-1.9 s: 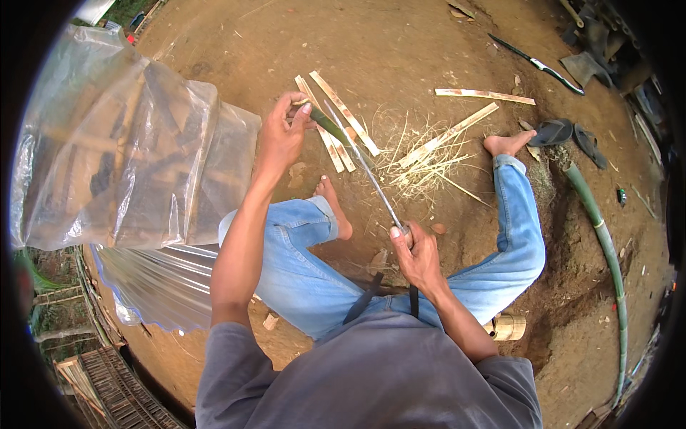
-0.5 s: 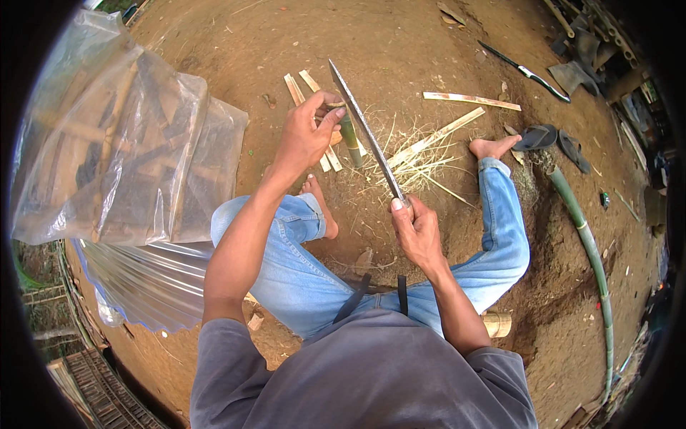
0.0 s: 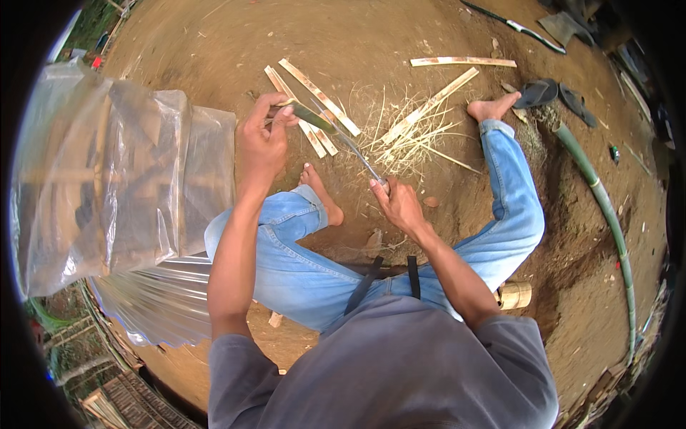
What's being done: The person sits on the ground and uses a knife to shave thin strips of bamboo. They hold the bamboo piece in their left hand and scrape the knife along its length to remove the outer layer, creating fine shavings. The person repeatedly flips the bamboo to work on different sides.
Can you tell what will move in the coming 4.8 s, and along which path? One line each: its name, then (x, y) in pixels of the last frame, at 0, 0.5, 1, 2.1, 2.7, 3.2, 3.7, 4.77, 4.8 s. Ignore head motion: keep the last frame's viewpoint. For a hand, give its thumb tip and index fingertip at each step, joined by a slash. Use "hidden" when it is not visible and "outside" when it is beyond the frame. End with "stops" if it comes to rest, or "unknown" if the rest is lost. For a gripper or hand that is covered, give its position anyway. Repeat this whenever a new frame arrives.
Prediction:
bamboo strip with one green side: (313, 118) (308, 122) (299, 125) (313, 135) (311, 132) (310, 134) (312, 130) (313, 134) (306, 133)
long steel knife with brown handle: (364, 163) (362, 167) (367, 166) (315, 163) (348, 169) (359, 177) (312, 148) (382, 182) (380, 183)
left hand: (289, 109)/(288, 101) (266, 117)/(267, 110) (253, 115)/(253, 109) (263, 127)/(262, 120) (254, 129)/(253, 123) (246, 130)/(245, 124) (258, 125)/(257, 120) (241, 128)/(239, 123) (232, 127)/(229, 121)
right hand: (372, 185)/(385, 196) (367, 186)/(379, 197) (369, 183)/(375, 198) (339, 203)/(349, 211) (354, 198)/(366, 211) (367, 195)/(376, 209) (334, 190)/(347, 203) (384, 198)/(393, 207) (384, 200)/(393, 208)

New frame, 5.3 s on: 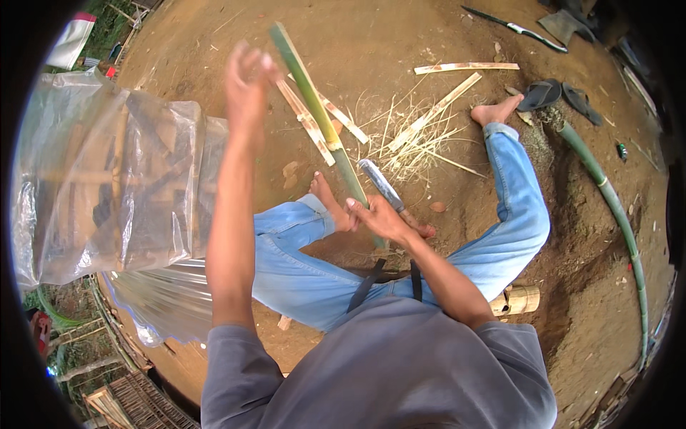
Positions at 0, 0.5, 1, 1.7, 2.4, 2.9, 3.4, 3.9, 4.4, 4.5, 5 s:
bamboo strip with one green side: (329, 134) (354, 199) (304, 181) (313, 196) (315, 193) (311, 193) stops
long steel knife with brown handle: (393, 199) (393, 199) (390, 204) (324, 227) (381, 190) (367, 195) (368, 187) (382, 186) (343, 200) (367, 190) (377, 186)
left hand: (275, 69)/(252, 55) (335, 244)/(353, 227) (248, 195)/(250, 188) (254, 240)/(260, 226) (252, 234)/(254, 226) (250, 232)/(250, 224) (253, 225)/(248, 224) (250, 223)/(247, 221) (251, 219)/(249, 222) stops
right hand: (349, 202)/(349, 208) (356, 200)/(351, 225) (398, 220)/(410, 211) (353, 246)/(364, 243) (390, 214)/(392, 220) (389, 209)/(393, 215) (379, 214)/(382, 218) (390, 206)/(393, 212) (367, 219)/(367, 222) (376, 212)/(377, 217) (383, 208)/(386, 211)

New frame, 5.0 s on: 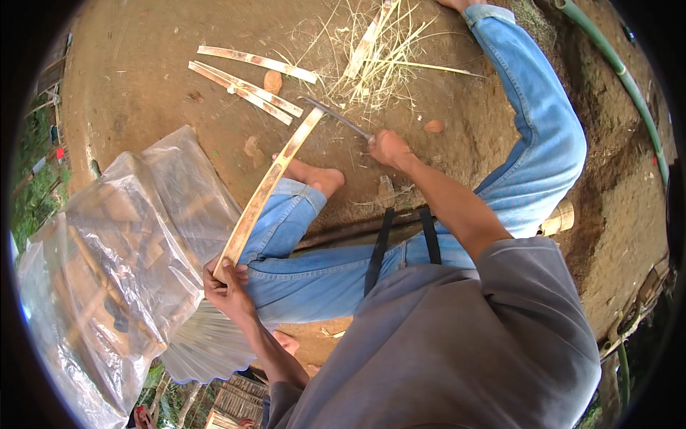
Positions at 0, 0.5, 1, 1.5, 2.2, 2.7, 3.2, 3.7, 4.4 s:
long steel knife with brown handle: (352, 125) (321, 166) (359, 123) (360, 134) (337, 178) (352, 142) (329, 165) (343, 145) (307, 194)
left hand: (223, 257)/(226, 257) (227, 259)/(228, 260) (228, 260)/(229, 259) (229, 266)/(231, 262) (237, 272)/(236, 259) (233, 268)/(232, 258) (233, 265)/(231, 259) (230, 262)/(229, 259) (237, 261)/(240, 261)
right hand: (369, 145)/(374, 145) (362, 166)/(367, 163) (377, 145)/(383, 149) (385, 143)/(393, 147) (375, 181)/(376, 176) (383, 150)/(388, 152) (363, 177)/(363, 175) (377, 148)/(382, 150) (352, 191)/(351, 187)

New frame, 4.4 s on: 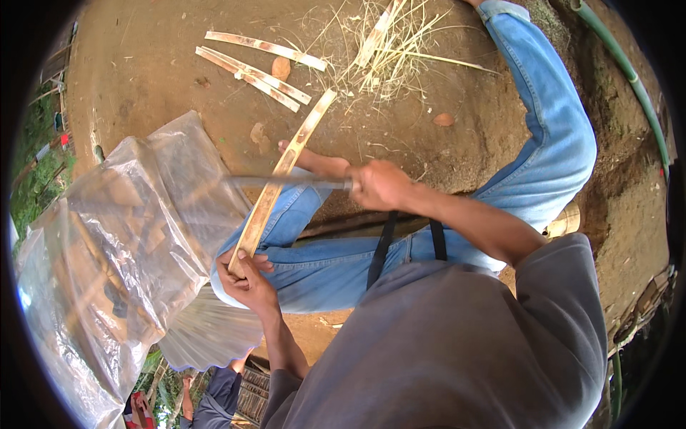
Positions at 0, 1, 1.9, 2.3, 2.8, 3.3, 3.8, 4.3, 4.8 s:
long steel knife with brown handle: (313, 182) (335, 138) (329, 160) (346, 137) (336, 144) (355, 125) (333, 172) (374, 111) (327, 171)
right hand: (359, 181)/(358, 177) (369, 158)/(369, 154) (367, 164)/(371, 164) (377, 149)/(379, 149) (372, 157)/(374, 157) (382, 148)/(385, 148) (375, 169)/(373, 166) (391, 134)/(395, 137) (371, 169)/(372, 168)

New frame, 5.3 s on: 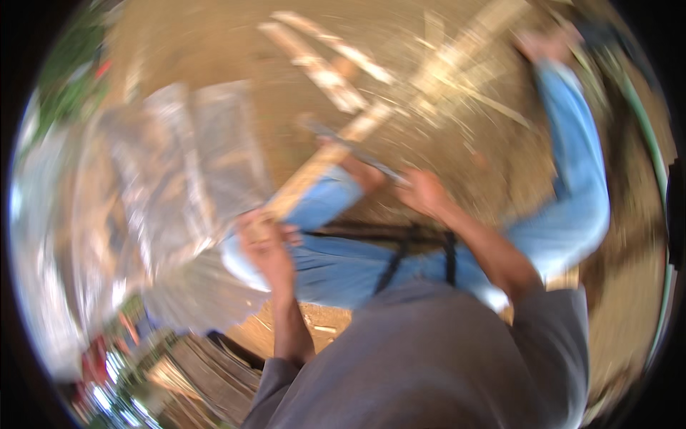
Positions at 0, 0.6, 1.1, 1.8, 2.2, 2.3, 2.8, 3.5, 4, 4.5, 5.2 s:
bamboo strip with one green side: (319, 164) (349, 188) (353, 180) (370, 163) (335, 166) (328, 153) (331, 114) (348, 151) (343, 152) (346, 149) (344, 146)
long steel knife with brown handle: (371, 161) (421, 159) (425, 149) (449, 150) (443, 154) (444, 155) (445, 164) (388, 161) (374, 173) (385, 165) (395, 158)
left hand: (271, 215)/(270, 213) (338, 180)/(324, 176) (360, 163)/(340, 152) (374, 151)/(352, 139) (324, 165)/(315, 164) (297, 169)/(290, 168) (268, 144)/(259, 144) (280, 191)/(281, 192) (270, 192)/(272, 198) (256, 189)/(268, 196) (259, 184)/(259, 187)
right hand: (403, 190)/(404, 186) (429, 182)/(436, 183) (437, 171)/(443, 168) (449, 166)/(457, 168) (451, 188)/(457, 193) (449, 193)/(455, 198) (442, 199)/(450, 204) (409, 191)/(415, 191) (411, 191)/(412, 189) (420, 184)/(418, 184) (418, 179)/(422, 181)

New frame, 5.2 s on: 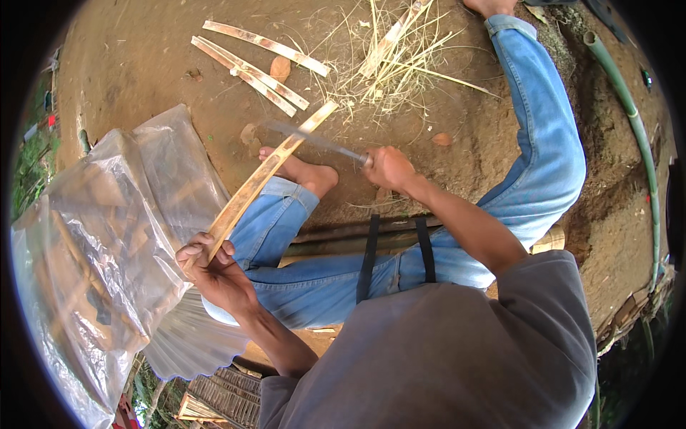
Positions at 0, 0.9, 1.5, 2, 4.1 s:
bamboo strip with one green side: (266, 172) (250, 192) (267, 201) (266, 196) (201, 64)
long steel knife with brown handle: (337, 148) (361, 131) (326, 164) (309, 198) (330, 36)
left hand: (196, 249)/(196, 251) (199, 263)/(185, 247) (230, 273)/(214, 256) (224, 276)/(207, 259) unknown
right hand: (367, 163)/(373, 163) (377, 153)/(383, 156) (362, 189)/(358, 183) (360, 208)/(357, 202) (318, 118)/(333, 114)

